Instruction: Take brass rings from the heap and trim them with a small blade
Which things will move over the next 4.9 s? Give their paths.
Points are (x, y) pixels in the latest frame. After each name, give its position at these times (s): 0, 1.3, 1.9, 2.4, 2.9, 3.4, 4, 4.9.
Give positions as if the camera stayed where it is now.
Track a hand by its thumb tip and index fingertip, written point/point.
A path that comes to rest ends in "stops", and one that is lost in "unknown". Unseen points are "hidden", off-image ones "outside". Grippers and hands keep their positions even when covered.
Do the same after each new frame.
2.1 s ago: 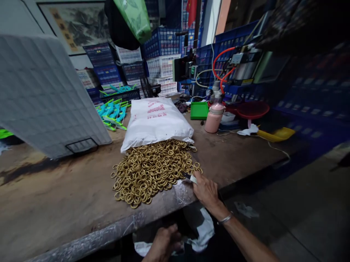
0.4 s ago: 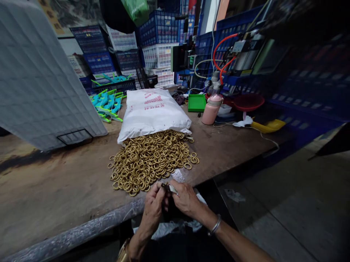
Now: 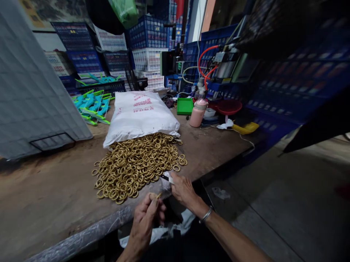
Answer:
small blade with white handle: (169, 179) (158, 187) (159, 186) (166, 175) (186, 159) (164, 171) (149, 179) (148, 180)
brass ring: hidden (150, 192) (151, 189) (155, 192) (149, 208) hidden hidden hidden
brass ring: hidden hidden hidden hidden hidden (158, 175) (138, 185) (138, 186)
left hand: (158, 196)/(160, 202) (152, 194)/(155, 197) (148, 187)/(151, 196) (155, 189)/(155, 198) (155, 189)/(155, 187) (144, 183)/(145, 185) (137, 184)/(138, 193) (138, 186)/(140, 191)
right hand: (174, 182)/(171, 178) (151, 187)/(154, 194) (158, 187)/(155, 190) (172, 180)/(168, 177) (188, 162)/(187, 161) (158, 171)/(159, 175) (141, 181)/(144, 186) (141, 184)/(142, 187)

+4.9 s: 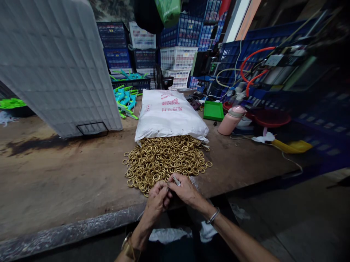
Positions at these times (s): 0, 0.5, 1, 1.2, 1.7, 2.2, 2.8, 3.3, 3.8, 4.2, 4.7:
small blade with white handle: (177, 180) (177, 184) (177, 180) (182, 177) (178, 181) (175, 183) (177, 182) (173, 189) (173, 179) (168, 175) (174, 181)
brass ring: hidden hidden hidden hidden (167, 186) (166, 187) (167, 191) (167, 190) (155, 197) hidden hidden
left hand: (168, 185)/(168, 190) (166, 183)/(166, 188) (167, 185)/(166, 189) (167, 184)/(166, 188) (164, 184)/(163, 191) (167, 186)/(166, 191) (166, 187)/(165, 191) (167, 188)/(164, 192) (153, 188)/(155, 192) (153, 191)/(154, 193) (157, 183)/(157, 188)
right hand: (169, 183)/(170, 186) (176, 184)/(175, 188) (183, 186)/(178, 183) (180, 177)/(179, 183) (168, 181)/(170, 187) (167, 182)/(170, 190) (170, 181)/(172, 188) (177, 192)/(172, 192) (175, 181)/(172, 179) (172, 178)/(170, 177) (171, 182)/(167, 181)

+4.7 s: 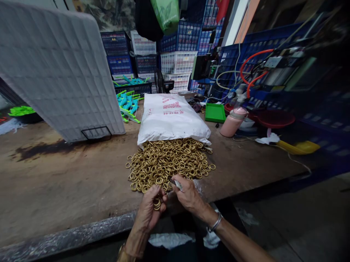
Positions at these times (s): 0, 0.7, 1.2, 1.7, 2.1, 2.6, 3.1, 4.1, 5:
small blade with white handle: (177, 184) (175, 186) (176, 186) (177, 184) (170, 192) (174, 186) (172, 171) (175, 183) (174, 184)
brass ring: (171, 185) (166, 191) (166, 190) (166, 190) (164, 191) (163, 193) (156, 202) hidden hidden
left hand: (160, 186)/(160, 191) (166, 188)/(167, 195) (166, 189)/(166, 198) (164, 190)/(164, 197) (163, 189)/(163, 196) (162, 193)/(162, 202) (158, 188)/(160, 191) (164, 186)/(165, 192) (165, 187)/(165, 194)
right hand: (174, 185)/(170, 184) (168, 184)/(171, 195) (168, 185)/(171, 191) (170, 184)/(170, 191) (177, 199)/(169, 196) (179, 193)/(174, 190) (178, 173)/(175, 171) (166, 184)/(169, 192) (166, 184)/(168, 190)

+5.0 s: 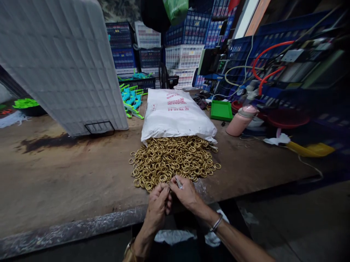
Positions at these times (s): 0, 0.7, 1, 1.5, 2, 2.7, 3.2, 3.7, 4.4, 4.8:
small blade with white handle: (179, 182) (175, 189) (179, 183) (162, 182) (163, 179) (171, 180) stops
brass ring: (169, 186) (168, 188) (170, 190) (150, 200) (149, 196) hidden hidden hidden hidden hidden
left hand: (169, 185)/(169, 193) (169, 184)/(168, 191) (169, 190)/(169, 196) (152, 188)/(154, 192) (149, 189)/(150, 188) (164, 188)/(165, 183) (162, 190)/(163, 188) (162, 188)/(163, 192) stops
right hand: (170, 182)/(172, 188) (178, 192)/(173, 192) (183, 190)/(178, 188) (167, 185)/(163, 179) (168, 183)/(165, 177) (164, 190)/(164, 189) (164, 180)/(167, 186) (164, 181)/(169, 189) (164, 181)/(168, 190) (168, 180)/(169, 189)

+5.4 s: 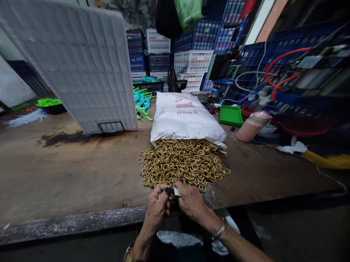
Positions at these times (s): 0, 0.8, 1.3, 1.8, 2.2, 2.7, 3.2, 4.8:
small blade with white handle: (176, 191) (176, 192) (178, 185) (182, 186) (183, 189) (185, 199) (193, 206) (185, 186)
brass ring: hidden hidden hidden (174, 194) (172, 198) (175, 208) (183, 215) hidden
left hand: (169, 188)/(169, 192) (170, 188)/(170, 189) (171, 190)/(170, 192) (173, 194)/(175, 200) (170, 197)/(171, 202) (173, 207)/(172, 210) (184, 217)/(184, 221) (212, 223)/(209, 231)
right hand: (182, 194)/(175, 192) (183, 195)/(177, 192) (187, 188)/(181, 186) (174, 185)/(176, 195) (174, 190)/(179, 200) (175, 200)/(180, 209) (185, 209)/(189, 218) (186, 189)/(182, 188)

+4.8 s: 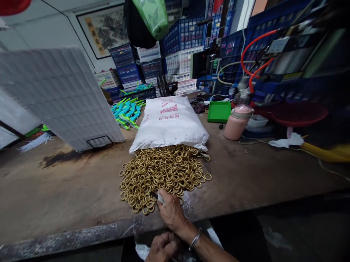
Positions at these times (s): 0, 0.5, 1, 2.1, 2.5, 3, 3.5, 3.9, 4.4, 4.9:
small blade with white handle: (160, 198) (168, 207) (174, 202) (167, 216) (176, 207) (184, 196) (173, 212) (172, 210) (170, 216) (181, 202)
brass ring: hidden (162, 205) (164, 207) (157, 216) (157, 223) (157, 226) hidden hidden hidden hidden
brass ring: hidden hidden hidden hidden hidden hidden (164, 209) (163, 211) (160, 216) (162, 221)
left hand: (178, 239)/(178, 248) (166, 205)/(165, 213) (166, 210)/(166, 211) (156, 214)/(158, 217) (155, 222)/(158, 226) (157, 218)/(158, 223) (161, 210)/(163, 216) (161, 212)/(164, 225) (160, 211)/(162, 217) (160, 220)/(162, 228)
right hand: (161, 201)/(157, 200) (170, 212)/(161, 206) (166, 201)/(167, 210) (169, 222)/(164, 219) (182, 214)/(176, 208) (187, 200)/(185, 198) (167, 210)/(167, 211) (164, 208)/(167, 214) (173, 219)/(168, 217) (185, 207)/(181, 203)

